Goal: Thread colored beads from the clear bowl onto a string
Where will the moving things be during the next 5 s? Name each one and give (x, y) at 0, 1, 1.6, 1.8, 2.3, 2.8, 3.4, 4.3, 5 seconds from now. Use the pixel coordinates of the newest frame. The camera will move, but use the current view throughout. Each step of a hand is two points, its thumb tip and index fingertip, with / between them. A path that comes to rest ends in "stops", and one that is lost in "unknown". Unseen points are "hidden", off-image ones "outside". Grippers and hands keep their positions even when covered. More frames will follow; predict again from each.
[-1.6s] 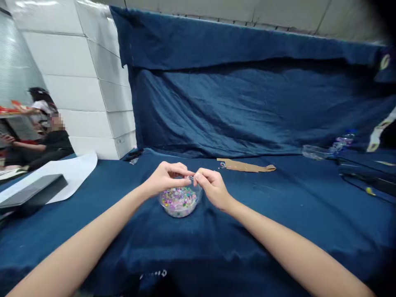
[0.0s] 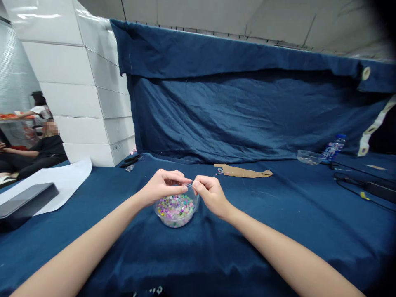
clear string with colored beads: (197, 193) (206, 209) (213, 206) (214, 205) (214, 207) hidden hidden hidden (212, 210)
left hand: (189, 190)/(192, 184) (190, 187)/(189, 174) (189, 183)/(187, 176) (184, 195)/(187, 195) (189, 191)/(188, 190) (189, 186)/(189, 180) (188, 188)/(191, 180) (189, 186)/(191, 180) (190, 185)/(192, 175)
right hand: (192, 181)/(197, 196) (188, 181)/(190, 189) (190, 177)/(194, 189) (194, 171)/(196, 182) (195, 168)/(196, 179) (190, 179)/(197, 193) (190, 182)/(197, 191) (188, 185)/(195, 194) (188, 181)/(192, 192)

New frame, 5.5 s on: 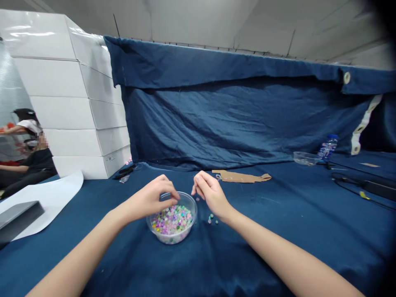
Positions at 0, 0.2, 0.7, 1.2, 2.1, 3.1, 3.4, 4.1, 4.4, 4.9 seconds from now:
clear string with colored beads: (212, 218) (211, 218) (211, 219) (208, 220) hidden hidden hidden (210, 217) (206, 207) (199, 194)
left hand: (179, 203)/(181, 203) (174, 223)/(174, 223) (174, 228)/(175, 231) (185, 205)/(187, 203) (185, 201)/(185, 194) (185, 200)/(186, 190) (186, 200)/(183, 195) (186, 193)/(187, 186) (173, 216)/(174, 212) (176, 197)/(178, 199)
right hand: (195, 174)/(196, 188) (198, 171)/(198, 182) (189, 180)/(192, 192) (189, 185)/(189, 198) (186, 193)/(188, 206) (186, 193)/(191, 205) (184, 194)/(191, 208) (191, 182)/(198, 196) (202, 175)/(207, 187) (201, 188)/(202, 200)

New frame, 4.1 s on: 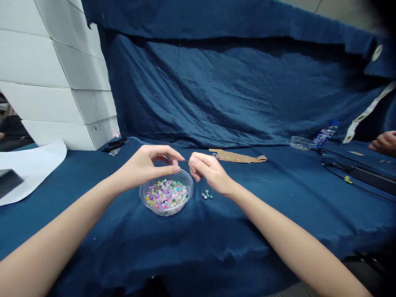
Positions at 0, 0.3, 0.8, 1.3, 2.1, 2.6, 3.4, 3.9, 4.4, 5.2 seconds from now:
clear string with colored beads: (207, 195) (202, 183) (194, 170) hidden hidden hidden hidden hidden hidden (190, 184)
magenta bead: hidden hidden (170, 173) (174, 162) (177, 167) (178, 173) (177, 175) (176, 175) (178, 178) hidden
left hand: (180, 168)/(182, 161) (165, 191)/(166, 187) (169, 172)/(170, 174) (176, 164)/(180, 160) (178, 171)/(182, 164) (179, 175)/(183, 171) (179, 179)/(180, 174) (178, 179)/(181, 175) (180, 180)/(183, 178) (173, 188)/(173, 192)
right hand: (188, 157)/(194, 173) (200, 150)/(204, 164) (197, 164)/(197, 177) (186, 164)/(184, 176) (186, 167)/(184, 180) (186, 168)/(185, 183) (186, 173)/(184, 189) (182, 177)/(185, 192) (181, 177)/(185, 193) (194, 165)/(192, 178)

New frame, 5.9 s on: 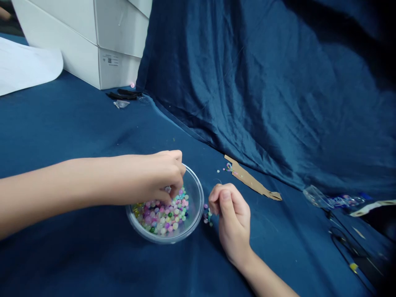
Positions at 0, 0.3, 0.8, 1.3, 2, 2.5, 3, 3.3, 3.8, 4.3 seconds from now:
clear string with colored beads: (207, 215) (207, 221) (205, 226) (204, 228) hidden hidden hidden hidden hidden hidden
left hand: (170, 200)/(168, 203) (187, 199)/(196, 201) (185, 206)/(189, 206) (185, 206)/(196, 210) (193, 214)/(202, 210) (192, 215)/(203, 212) (193, 214)/(205, 213) (192, 214)/(205, 210) (193, 209)/(204, 210) (195, 208)/(212, 203)
right hand: (223, 190)/(210, 204) (210, 201)/(201, 218) (207, 209)/(196, 230) (205, 212)/(193, 234) (207, 212)/(193, 233) (207, 215)/(197, 234) (205, 215)/(196, 234) (205, 217)/(197, 238) (200, 215)/(195, 243) (200, 209)/(193, 226)

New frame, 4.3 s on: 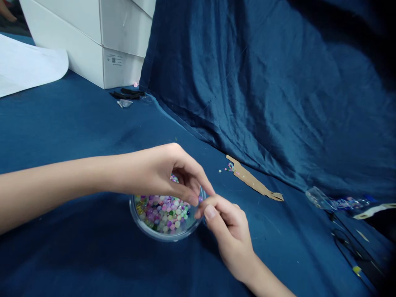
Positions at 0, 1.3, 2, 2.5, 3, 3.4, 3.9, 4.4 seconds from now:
lilac bead: hidden (194, 200) (202, 198) (202, 200) (202, 201) stops
left hand: (198, 205)/(215, 202) (191, 198)/(192, 205) (203, 208)/(209, 203) (201, 212)/(208, 205) (201, 212)/(209, 205) (201, 212)/(208, 206) (200, 214)/(210, 209) (200, 214)/(213, 209)
right hand: (202, 207)/(196, 223) (226, 192)/(218, 204) (212, 209)/(204, 224) (213, 216)/(205, 233) (210, 210)/(205, 225) (209, 211)/(204, 226) (209, 212)/(203, 228) (203, 209)/(198, 230)

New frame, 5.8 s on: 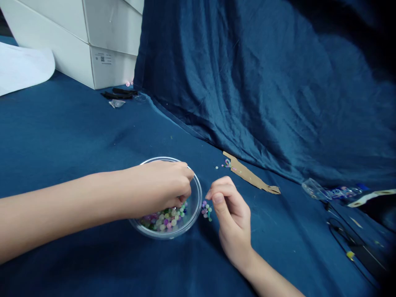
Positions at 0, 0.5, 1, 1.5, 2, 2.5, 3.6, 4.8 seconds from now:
left hand: (178, 197)/(176, 205) (186, 195)/(191, 201) (196, 209)/(201, 203) (194, 210)/(201, 203) (198, 208)/(202, 198) (196, 211)/(199, 207) (176, 200)/(176, 206) (187, 207)/(192, 206)
right hand: (215, 193)/(206, 203) (214, 196)/(205, 206) (206, 201)/(200, 210) (204, 203)/(198, 210) (203, 205)/(198, 214) (196, 205)/(193, 217) (219, 192)/(208, 202) (210, 202)/(200, 213)

